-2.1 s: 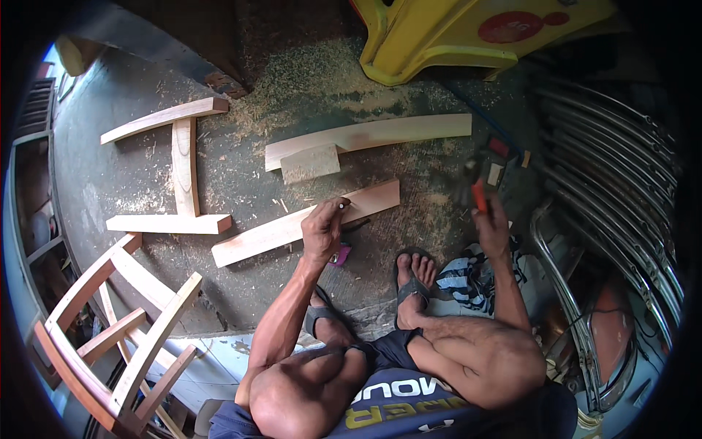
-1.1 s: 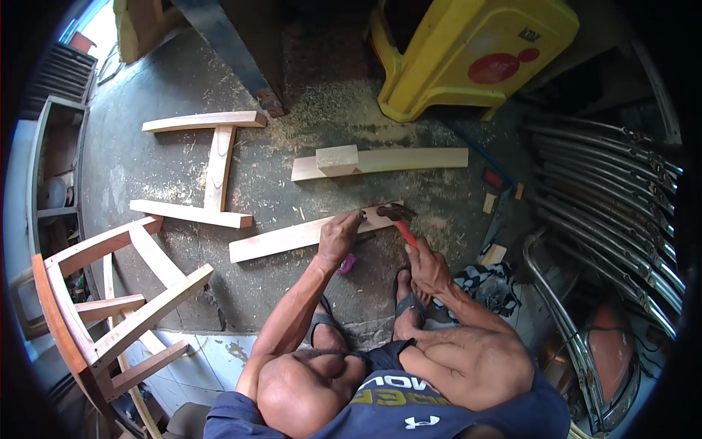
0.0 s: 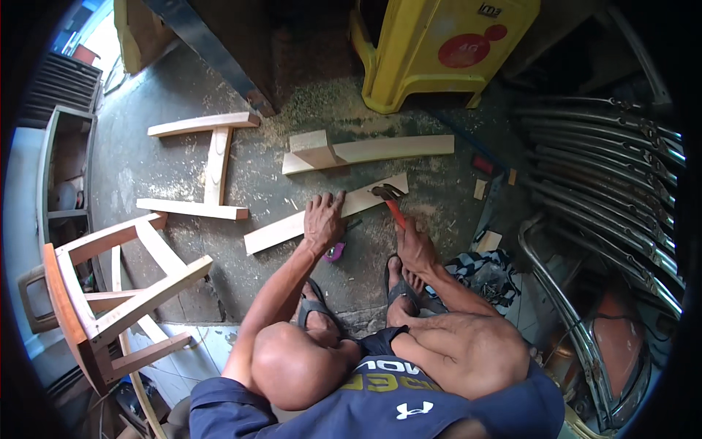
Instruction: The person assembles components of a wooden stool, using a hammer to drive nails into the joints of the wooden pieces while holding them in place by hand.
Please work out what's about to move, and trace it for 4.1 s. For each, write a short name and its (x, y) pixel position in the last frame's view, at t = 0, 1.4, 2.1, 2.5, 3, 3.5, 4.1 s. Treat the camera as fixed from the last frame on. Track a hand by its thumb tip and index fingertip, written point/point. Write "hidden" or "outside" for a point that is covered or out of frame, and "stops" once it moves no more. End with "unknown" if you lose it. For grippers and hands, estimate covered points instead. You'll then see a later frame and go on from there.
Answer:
claw hammer with orange handle: (394, 209) (458, 238) stops
long curved wooden plank: (326, 213) (349, 97) (371, 117) (370, 117) (385, 117) (362, 122) (359, 127)
steel nail: hidden (325, 123) (317, 122) (320, 125) (325, 123) (290, 134) (286, 135)
left hand: (333, 226)/(330, 196) (342, 185)/(329, 165) (291, 154)/(289, 110) (298, 153)/(294, 115) (284, 157)/(273, 96) (280, 162)/(270, 103) (282, 157)/(272, 118)
right hand: (392, 227)/(397, 224) (427, 173)/(442, 94) (423, 132)/(380, 89) (426, 133)/(385, 91) (430, 134)/(393, 91) (389, 140)/(363, 94) (393, 140)/(357, 98)

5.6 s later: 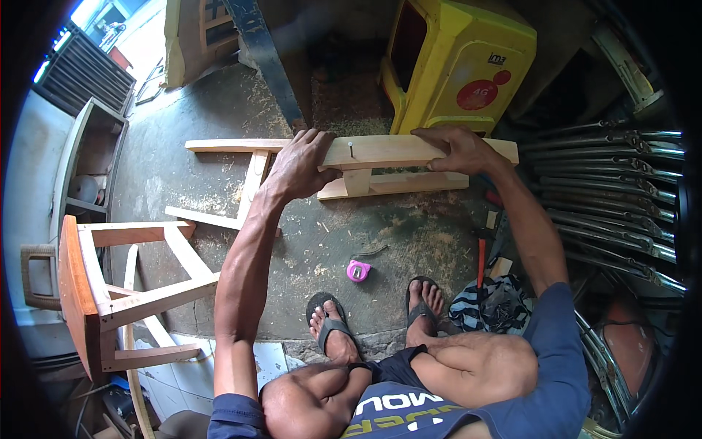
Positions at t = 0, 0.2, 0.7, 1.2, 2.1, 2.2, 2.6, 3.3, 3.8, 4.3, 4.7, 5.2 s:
claw hammer with orange handle: (482, 256) (482, 256) (482, 256) (482, 256) (479, 233) (473, 216) (398, 162) (411, 156) (434, 152) (459, 62) (437, 139) (422, 179)
long curved wooden plank: (406, 150) (407, 149) (404, 148) (402, 149) (413, 147) (408, 150) (414, 149) (407, 149) (402, 151) (397, 148) (398, 138) (417, 143)
left hand: (337, 172)/(330, 141) (338, 172)/(331, 141) (337, 173)/(329, 140) (332, 175)/(326, 138) (341, 172)/(336, 136) (338, 174)/(333, 138) (345, 172)/(341, 140) (340, 174)/(335, 138) (342, 173)/(335, 142) (335, 173)/(328, 140) (339, 164)/(334, 134) (351, 166)/(347, 137)
right hand: (436, 167)/(417, 133) (437, 164)/(418, 130) (436, 162)/(415, 129) (468, 178)/(474, 154) (485, 253)/(485, 248) (478, 244)/(476, 240) (422, 195)/(433, 195) (433, 196)/(438, 195) (443, 197)/(447, 202) (480, 146)/(470, 158) (439, 186)/(438, 191) (438, 205)/(446, 209)

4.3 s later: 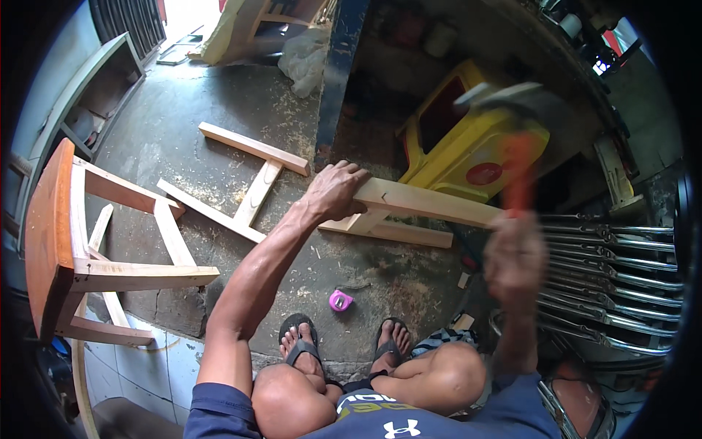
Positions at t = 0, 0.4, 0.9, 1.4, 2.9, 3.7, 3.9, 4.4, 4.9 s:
claw hammer with orange handle: (520, 165) (465, 206) (442, 234) (599, 183) (416, 328) (416, 328) (416, 328) (395, 317) (494, 227)
long curved wooden plank: (422, 202) (427, 194) (440, 203) (423, 202) (436, 200) (431, 206) stops
steel nail: hidden hidden hidden hidden hidden (439, 310) (431, 287) (387, 179) (397, 187)
left hand: (361, 206)/(365, 176) (367, 200)/(371, 172) (377, 205)/(382, 179) (364, 208)/(365, 169) (366, 197)/(374, 168) (438, 317)/(450, 299) (435, 296)/(442, 280) (393, 189)/(396, 184) (396, 194)/(397, 188)
right hand: (509, 223)/(497, 229) (455, 243)/(449, 247) (449, 258)/(452, 264) (580, 218)/(557, 251) (452, 374)/(457, 371) (450, 316)/(451, 311) (439, 297)/(441, 285) (399, 334)/(406, 331) (480, 267)/(482, 254)

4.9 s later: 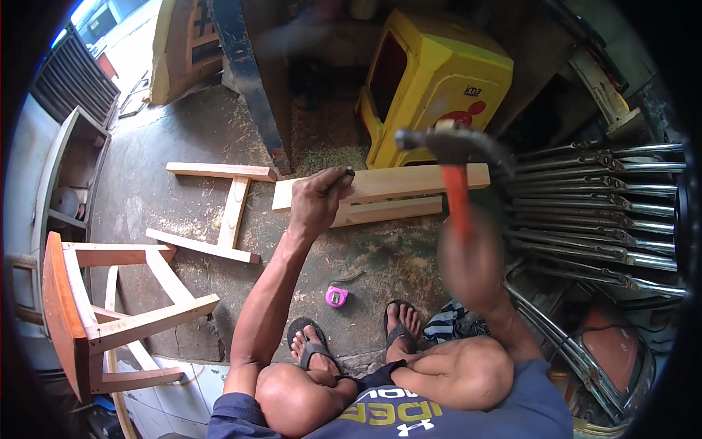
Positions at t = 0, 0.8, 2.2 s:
claw hammer with orange handle: (456, 189) (432, 173) (410, 200)
steel nail: (349, 171) (360, 174) (369, 177)
left hand: (344, 180)/(345, 173) (352, 182)/(352, 173) (340, 206)/(323, 176)
right hand: (446, 241)/(448, 224) (431, 213)/(437, 202) (442, 220)/(444, 223)

